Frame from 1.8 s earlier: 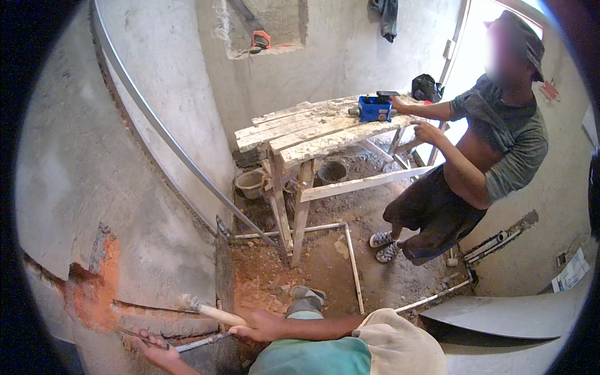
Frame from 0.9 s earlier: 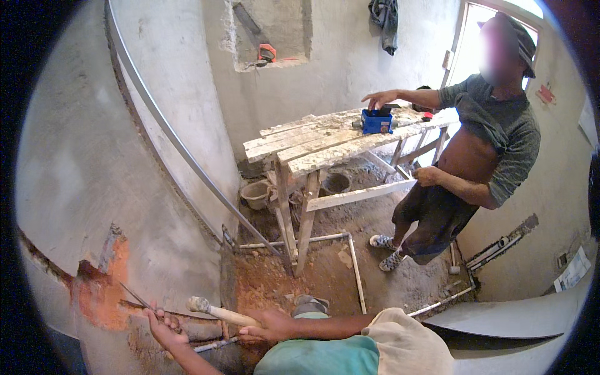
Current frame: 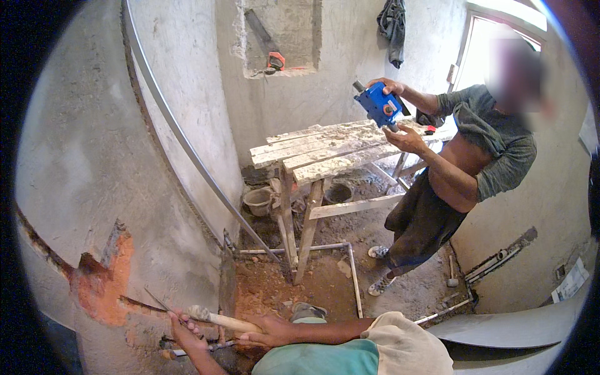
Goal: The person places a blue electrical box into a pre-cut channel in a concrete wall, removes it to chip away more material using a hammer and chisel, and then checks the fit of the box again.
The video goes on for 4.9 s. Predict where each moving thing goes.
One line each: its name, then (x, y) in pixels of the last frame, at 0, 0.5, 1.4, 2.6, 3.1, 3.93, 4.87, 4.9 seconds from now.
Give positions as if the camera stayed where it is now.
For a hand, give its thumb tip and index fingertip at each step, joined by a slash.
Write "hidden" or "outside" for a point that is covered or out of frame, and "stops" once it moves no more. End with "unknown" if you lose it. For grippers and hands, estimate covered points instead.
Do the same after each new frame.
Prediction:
hammer with wooden handle: (227, 322) (227, 314) (208, 357) outside outside outside outside outside
metal chisel: (169, 309) (186, 301) (161, 341) outside outside outside (169, 365) (169, 366)
left hand: (169, 314)/(178, 311) (210, 323)/(207, 310) (201, 347)/(188, 344) outside outside outside (207, 371)/(193, 369) (207, 371)/(193, 369)
right hand: (246, 337)/(246, 326) (247, 328)/(250, 321) (242, 346)/(240, 335) (205, 334)/(200, 322) (131, 313)/(125, 303) (180, 210)/(172, 208) (85, 265)/(71, 273) (85, 265)/(71, 274)

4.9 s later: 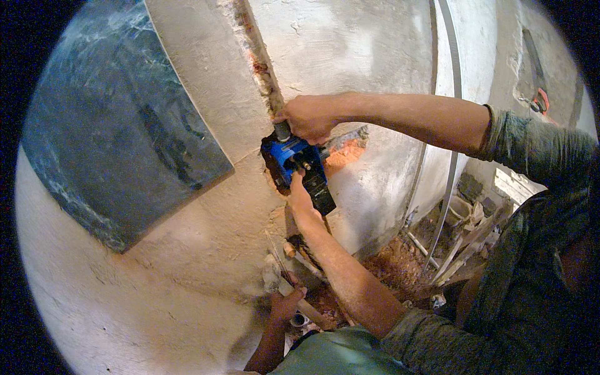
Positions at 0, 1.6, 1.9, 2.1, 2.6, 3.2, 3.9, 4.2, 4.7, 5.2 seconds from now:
blue electrical box: (294, 162) (294, 162) (294, 162) (294, 156) (300, 154) (296, 156) (302, 151) (289, 163) (304, 163) (289, 166)
hammer with wooden handle: (298, 301) (289, 322) (282, 325) (282, 327) (293, 337) (285, 340) (288, 343) (292, 336) (289, 298) (279, 231)
metal chisel: (278, 258) (264, 288) (255, 294) (254, 296) (264, 306) (250, 307) (271, 316) (268, 300) (262, 264) (255, 209)
left hand: (302, 291)/(294, 279) (295, 312)/(283, 305) (288, 316)/(277, 312) (284, 318)/(272, 311) (293, 328)/(287, 323) (284, 328)/(272, 322) (289, 330)/(275, 320) (310, 339)/(297, 327) (303, 287)/(298, 283) (296, 209)/(287, 209)
right hand: (302, 134)/(275, 128) (356, 153)/(338, 142) (304, 192)/(292, 175) (310, 172)/(292, 176) (332, 157)/(296, 173) (328, 156)/(291, 177) (336, 161)/(297, 176) (313, 168)/(293, 183) (352, 180)/(325, 190) (319, 206)/(322, 185)

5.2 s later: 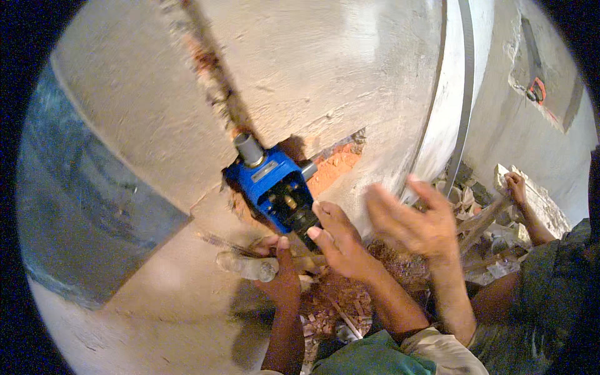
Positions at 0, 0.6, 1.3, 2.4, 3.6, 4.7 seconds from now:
blue electrical box: (272, 187) (264, 205) (267, 197) (266, 193) (274, 183) (296, 169)
hammer with wooden handle: (267, 271) (244, 286) (263, 265) (257, 257) (282, 247) (334, 226)
metal chisel: (234, 247) (211, 261) (226, 247) (219, 229) (228, 235) (250, 241)
left hand: (285, 241)/(274, 242) (262, 252)/(246, 255) (272, 237)/(255, 242) (267, 229)/(251, 234) (283, 223)/(280, 235) (311, 215)/(308, 224)
right hand: (314, 234)/(316, 209) (316, 238)/(319, 202) (309, 217)/(281, 187) (326, 221)/(322, 192) (338, 271)/(323, 226) (253, 260)/(260, 243)

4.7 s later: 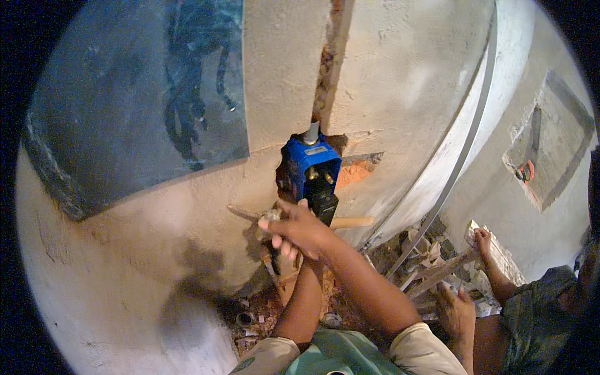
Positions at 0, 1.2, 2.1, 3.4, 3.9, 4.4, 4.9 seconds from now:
blue electrical box: (312, 167) (315, 150) (306, 163) (294, 167) (291, 165) (289, 167) (277, 162)
hammer with wooden handle: (328, 223) (286, 223) (281, 225) (309, 223) (297, 224) (314, 223) (303, 222)
left hand: (313, 208)/(306, 216) (301, 204)/(291, 208) (298, 206)/(289, 211) (281, 205)/(285, 203) (283, 201)/(286, 200) (285, 202)/(287, 201) (267, 200)/(284, 199)
right hand: (264, 226)/(268, 215) (279, 181)/(248, 143) (324, 208)/(316, 190) (315, 194)/(319, 190) (350, 191)/(338, 183) (342, 174)/(313, 184) (352, 170)/(318, 179)

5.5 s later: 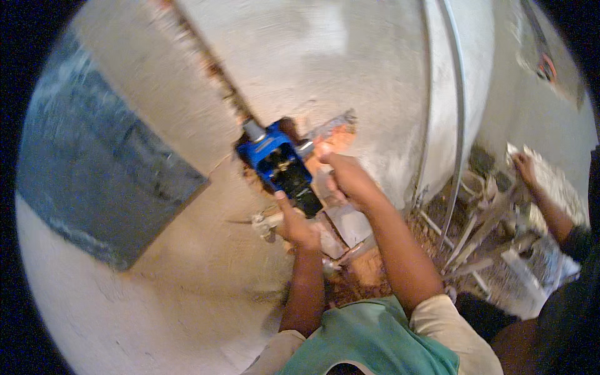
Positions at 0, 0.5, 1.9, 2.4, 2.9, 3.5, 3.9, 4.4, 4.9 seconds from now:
blue electrical box: (276, 162) (302, 149) (360, 174) (521, 186) (553, 197) (590, 209) (582, 246) stops
hammer with wooden handle: (286, 217) (329, 199) (314, 270) (347, 277) (370, 271) (384, 263) (373, 247) (435, 249) (458, 276)
metal chisel: (245, 221) (262, 218) (267, 258) (298, 246) (324, 232) (337, 215) (345, 197) (341, 206) (342, 196)
left hand: (279, 195)/(290, 197) (300, 191)/(299, 192) (307, 254)/(299, 260) (344, 255)/(333, 262) (368, 244)/(362, 255) (376, 232)/(373, 245) (380, 226)/(377, 236) (341, 207)/(354, 204) (338, 193)/(348, 190)
right hand: (328, 147)/(318, 163) (254, 223)/(271, 207) (346, 195)/(371, 166) (520, 200)/(521, 194) (548, 208)/(555, 206) unknown

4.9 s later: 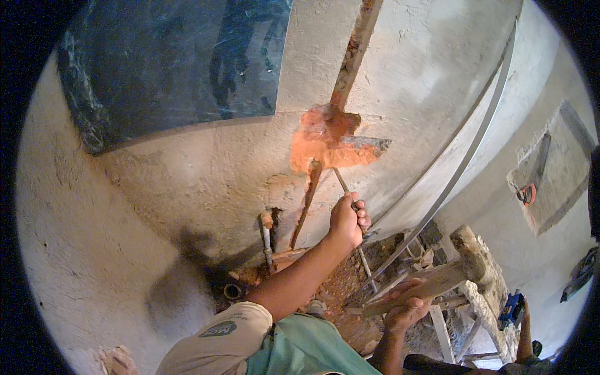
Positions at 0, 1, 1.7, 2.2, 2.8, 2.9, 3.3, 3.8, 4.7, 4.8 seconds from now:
hammer with wooden handle: (433, 285) (413, 232) (469, 264) (440, 272) (427, 265) (444, 269) (401, 254) (446, 271) (409, 235) (436, 244)
metal chisel: (350, 198) (365, 168) (355, 166) (354, 168) (357, 186) (360, 185) (350, 176) (360, 185) (368, 166) (370, 171)
left hand: (348, 194)/(356, 196) (357, 159)/(357, 159) (353, 158)/(353, 157) (347, 157)/(350, 161) (357, 176)/(359, 181) (359, 173)/(358, 178) (345, 160)/(348, 167) (355, 170)/(360, 176) (358, 157)/(358, 158) (357, 158)/(357, 160)
right hand: (417, 303)/(416, 284) (409, 237)/(403, 246) (425, 252)/(421, 253) (418, 252)/(408, 247) (420, 271)/(416, 269) (435, 276)/(432, 268) (384, 263)/(391, 261) (430, 277)/(434, 259) (403, 241)/(405, 243) (426, 246)/(422, 247)

